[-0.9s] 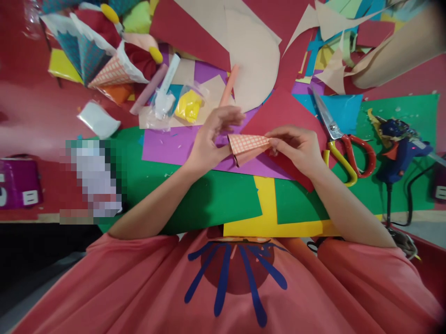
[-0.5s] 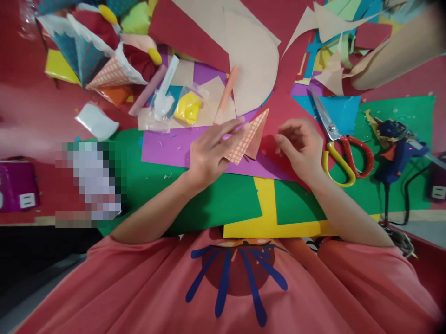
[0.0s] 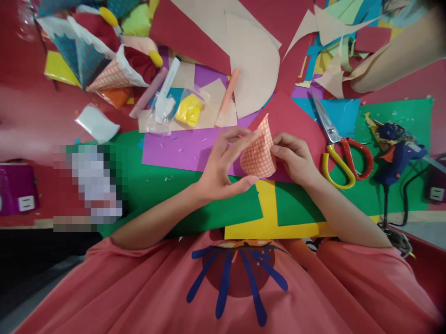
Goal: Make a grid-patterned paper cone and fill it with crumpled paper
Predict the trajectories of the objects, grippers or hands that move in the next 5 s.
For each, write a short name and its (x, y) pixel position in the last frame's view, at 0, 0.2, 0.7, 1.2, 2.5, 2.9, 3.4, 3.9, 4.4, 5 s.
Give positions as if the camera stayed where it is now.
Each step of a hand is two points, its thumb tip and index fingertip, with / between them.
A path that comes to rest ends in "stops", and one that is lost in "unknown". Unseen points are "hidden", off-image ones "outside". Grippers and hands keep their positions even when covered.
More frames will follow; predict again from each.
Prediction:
orange grid-patterned paper cone: (259, 152) (255, 159) (250, 162) (247, 158) stops
blue hot glue gun: (399, 152) (399, 152) (399, 152) (399, 152) (398, 117) (317, 120) (310, 131) (306, 132) stops
left hand: (259, 179)/(262, 134) (254, 159)/(256, 134) (257, 156)/(257, 157) (252, 150)/(259, 145) (252, 145)/(260, 141) (249, 142)/(255, 135) (252, 146)/(258, 137) (253, 148)/(259, 139) stops
right hand: (267, 147)/(268, 153) (260, 157)/(261, 162) (255, 162)/(260, 166) (269, 158)/(267, 158) (364, 137)/(363, 128) (300, 132)/(295, 141) (288, 142)/(290, 152) (285, 143)/(289, 154) stops

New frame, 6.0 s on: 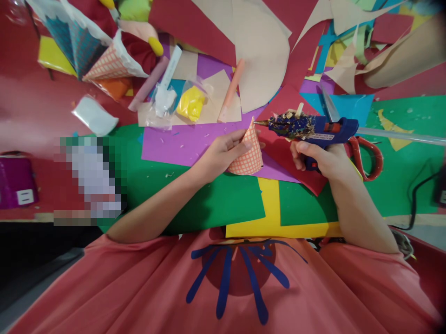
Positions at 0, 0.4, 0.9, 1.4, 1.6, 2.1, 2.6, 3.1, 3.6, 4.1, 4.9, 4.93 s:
orange grid-patterned paper cone: (249, 153) (249, 152) (248, 151) (247, 150) (246, 149) (245, 147) (244, 144) (240, 140) (238, 137) (236, 134) (233, 131) (233, 131)
blue hot glue gun: (316, 131) (315, 132) (313, 134) (311, 135) (311, 136) (309, 137) (309, 137) (307, 139) (305, 140) (303, 141) stops
left hand: (258, 144)/(265, 136) (257, 142)/(263, 136) (255, 141)/(260, 136) (253, 139)/(259, 135) (253, 138)/(258, 136) (249, 136)/(257, 128) (247, 131)/(255, 124) (244, 128)/(251, 122) (242, 125)/(248, 122) (239, 119)/(246, 119) (233, 116)/(244, 111) (233, 116)/(244, 111)
right hand: (292, 142)/(297, 157) (290, 143)/(296, 159) (289, 145)/(297, 161) (286, 146)/(295, 160) (286, 147)/(295, 160) (285, 148)/(296, 162) (284, 149)/(295, 163) (284, 150)/(292, 161) (282, 151)/(292, 162) (282, 152)/(294, 165) stops

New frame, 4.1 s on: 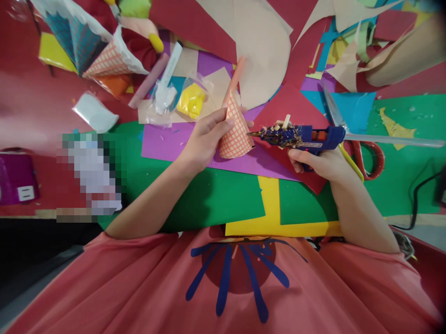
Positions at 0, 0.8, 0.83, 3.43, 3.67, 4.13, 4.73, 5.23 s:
orange grid-patterned paper cone: (236, 132) (233, 129) (233, 129) (239, 128) (243, 129) (255, 128) (271, 169) (266, 168)
blue hot glue gun: (304, 138) (303, 139) (303, 139) (413, 162) stops
left hand: (239, 116)/(246, 117) (233, 113)/(244, 109) (233, 114)/(244, 109) (234, 114)/(246, 110) (237, 114)/(247, 108) (249, 137)/(250, 112) (246, 152)/(256, 145) (247, 160)/(248, 162)
right hand: (282, 150)/(294, 163) (281, 153)/(297, 165) (281, 153)/(296, 165) (368, 150)/(362, 151) (262, 153)/(257, 151) (272, 127)/(277, 135) (279, 137)/(279, 142) (274, 142)/(276, 148)

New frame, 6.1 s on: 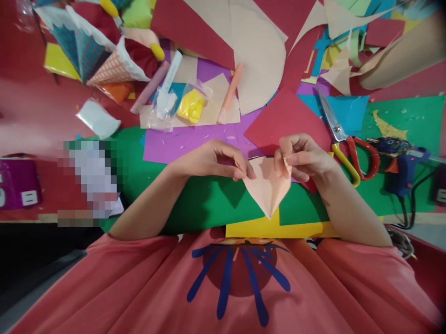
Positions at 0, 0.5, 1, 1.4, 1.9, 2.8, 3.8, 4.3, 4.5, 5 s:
orange grid-patterned paper cone: (268, 184) (264, 173) (262, 174) (260, 172) (260, 172) (259, 174) (257, 172) stops
left hand: (249, 180)/(243, 178) (254, 171)/(244, 167) (258, 166)/(246, 161) (260, 160)/(244, 160) (259, 162)/(243, 160) (257, 172)/(244, 168) (259, 159)/(245, 159) stops
right hand: (285, 160)/(294, 161) (269, 150)/(277, 153) (258, 156)/(271, 158) (256, 155)/(268, 158) (258, 154)/(269, 157) (259, 154)/(270, 157) (256, 155)/(267, 161) stops

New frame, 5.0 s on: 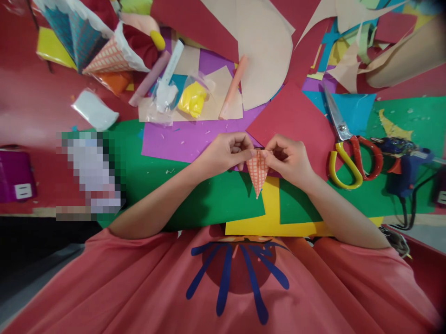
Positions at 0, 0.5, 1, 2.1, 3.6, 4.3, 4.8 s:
orange grid-patterned paper cone: (258, 170) (258, 170) (259, 162) (260, 138) (258, 145) stops
left hand: (263, 156)/(250, 155) (261, 155)/(258, 153) (259, 148)/(251, 148) (256, 148)/(242, 126) (259, 148)/(248, 137) (260, 151)/(252, 129) (258, 151)/(252, 133)
right hand: (259, 152)/(268, 159) (260, 152)/(269, 159) (262, 145)/(262, 140) (262, 148)/(258, 133) (262, 148)/(260, 135) (260, 149)/(261, 128) (257, 150)/(261, 127)

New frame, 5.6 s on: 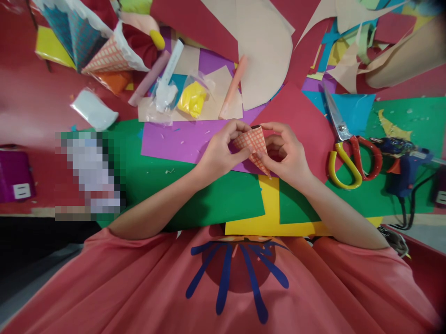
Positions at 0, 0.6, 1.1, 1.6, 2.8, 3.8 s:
orange grid-patterned paper cone: (254, 148) (254, 147) (258, 132) (256, 155) (252, 166) (248, 174)
left hand: (255, 149)/(249, 135) (256, 146)/(247, 136) (254, 142)/(239, 127) (250, 131)/(245, 139) (263, 151)/(249, 156) (269, 164)/(253, 163)
right hand: (254, 155)/(258, 130) (254, 153)/(257, 129) (268, 138)/(275, 118) (265, 151)/(270, 132) (259, 147)/(258, 138) (260, 154)/(264, 153)

